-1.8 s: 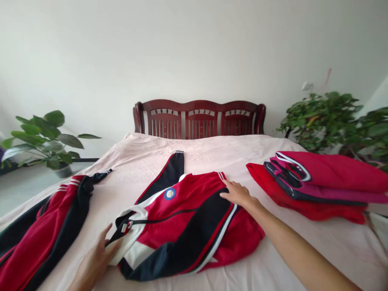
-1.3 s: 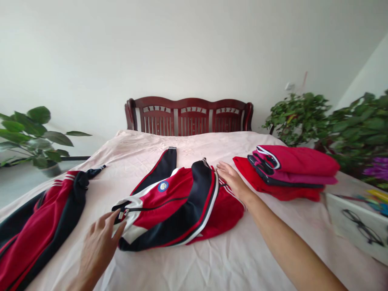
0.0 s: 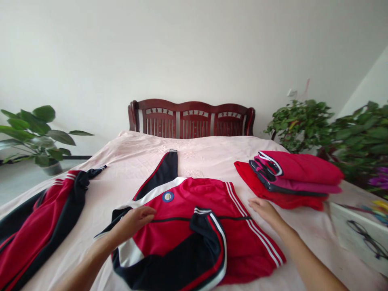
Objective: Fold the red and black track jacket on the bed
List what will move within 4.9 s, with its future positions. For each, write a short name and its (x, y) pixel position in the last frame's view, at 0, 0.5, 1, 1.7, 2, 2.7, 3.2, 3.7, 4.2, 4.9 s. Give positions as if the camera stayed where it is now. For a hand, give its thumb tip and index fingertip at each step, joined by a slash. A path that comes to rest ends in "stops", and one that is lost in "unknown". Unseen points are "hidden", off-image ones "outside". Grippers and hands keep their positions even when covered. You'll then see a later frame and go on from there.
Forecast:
left hand: (154, 215)/(157, 215) (154, 205)/(153, 196) (154, 204)/(153, 195) (111, 224)/(107, 216) (125, 209)/(121, 206) (118, 202)/(115, 206) (133, 204)/(134, 206) (135, 201)/(129, 198) (124, 220)/(117, 226) (111, 242)/(110, 245)
right hand: (250, 202)/(247, 201) (225, 181)/(224, 183) (229, 181)/(231, 182) (223, 226)/(220, 213) (222, 224)/(221, 211) stops

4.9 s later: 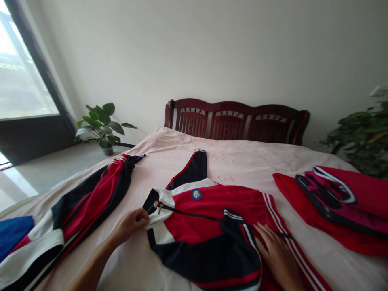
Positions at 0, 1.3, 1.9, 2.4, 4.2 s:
red, black and white track jacket with blue badge: (212, 225) (215, 231) (217, 234) (217, 238) (215, 240)
left hand: (149, 220)/(147, 222) (171, 256)/(171, 256) (161, 264)/(164, 266) (152, 276)/(165, 274) (151, 262)/(162, 265)
right hand: (257, 238)/(254, 226) (314, 286)/(312, 280) (333, 275)/(323, 265) (298, 262)/(289, 253) unknown

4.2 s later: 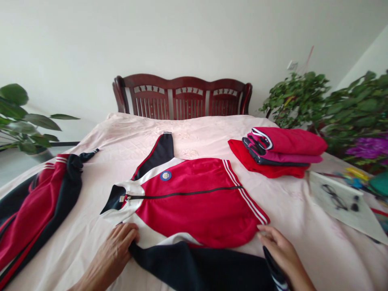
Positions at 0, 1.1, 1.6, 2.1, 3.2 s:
red, black and white track jacket with blue badge: (185, 206) (179, 190) (181, 188) stops
left hand: (125, 248)/(137, 245) (133, 198)/(135, 197) (137, 197)/(140, 196) (136, 198)/(139, 197) (143, 206)/(147, 198)

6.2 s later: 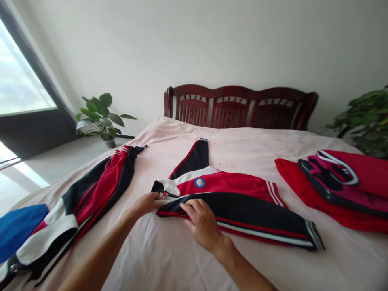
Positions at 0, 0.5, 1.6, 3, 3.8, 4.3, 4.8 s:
red, black and white track jacket with blue badge: (219, 204) (218, 205) (218, 205) (214, 206) (218, 211) (217, 223) (215, 223)
left hand: (164, 202)/(161, 204) (166, 198)/(159, 205) (161, 194)/(161, 195) (167, 211)/(165, 212) (164, 220)/(173, 219) (189, 225)/(196, 216) (210, 187)/(209, 180)
right hand: (186, 218)/(180, 204) (175, 217)/(168, 214) (185, 209)/(183, 209) (209, 198)/(206, 195) (300, 248)/(270, 228) (266, 222)/(257, 205) (249, 204)/(250, 193)

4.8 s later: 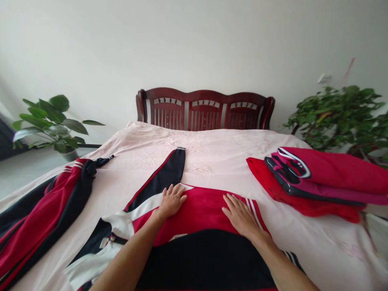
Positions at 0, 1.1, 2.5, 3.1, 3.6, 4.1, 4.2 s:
red, black and white track jacket with blue badge: (191, 239) (193, 242) (185, 236) (185, 243) (183, 245) stops
left hand: (185, 197)/(185, 189) (180, 205)/(184, 205) (161, 201)/(165, 205) (144, 188)/(149, 189) (153, 201)/(160, 204) (151, 207)/(157, 210) (149, 216)/(154, 215)
right hand: (225, 210)/(226, 197) (242, 216)/(230, 212) (207, 211)/(195, 205) (216, 215)/(203, 210) (200, 187)/(196, 184) (191, 166)/(189, 165) (201, 169)/(199, 167)

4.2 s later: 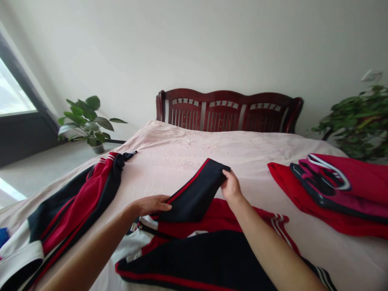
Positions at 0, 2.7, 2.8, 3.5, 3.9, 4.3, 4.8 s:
red, black and white track jacket with blue badge: (203, 239) (215, 228) (215, 229) (219, 234) (217, 247) (212, 252) (210, 246)
left hand: (174, 209)/(177, 209) (178, 208)/(173, 195) (177, 207)/(172, 194) (164, 202)/(167, 194) (124, 230)/(123, 231) (123, 235)/(122, 237) (122, 233)/(123, 234)

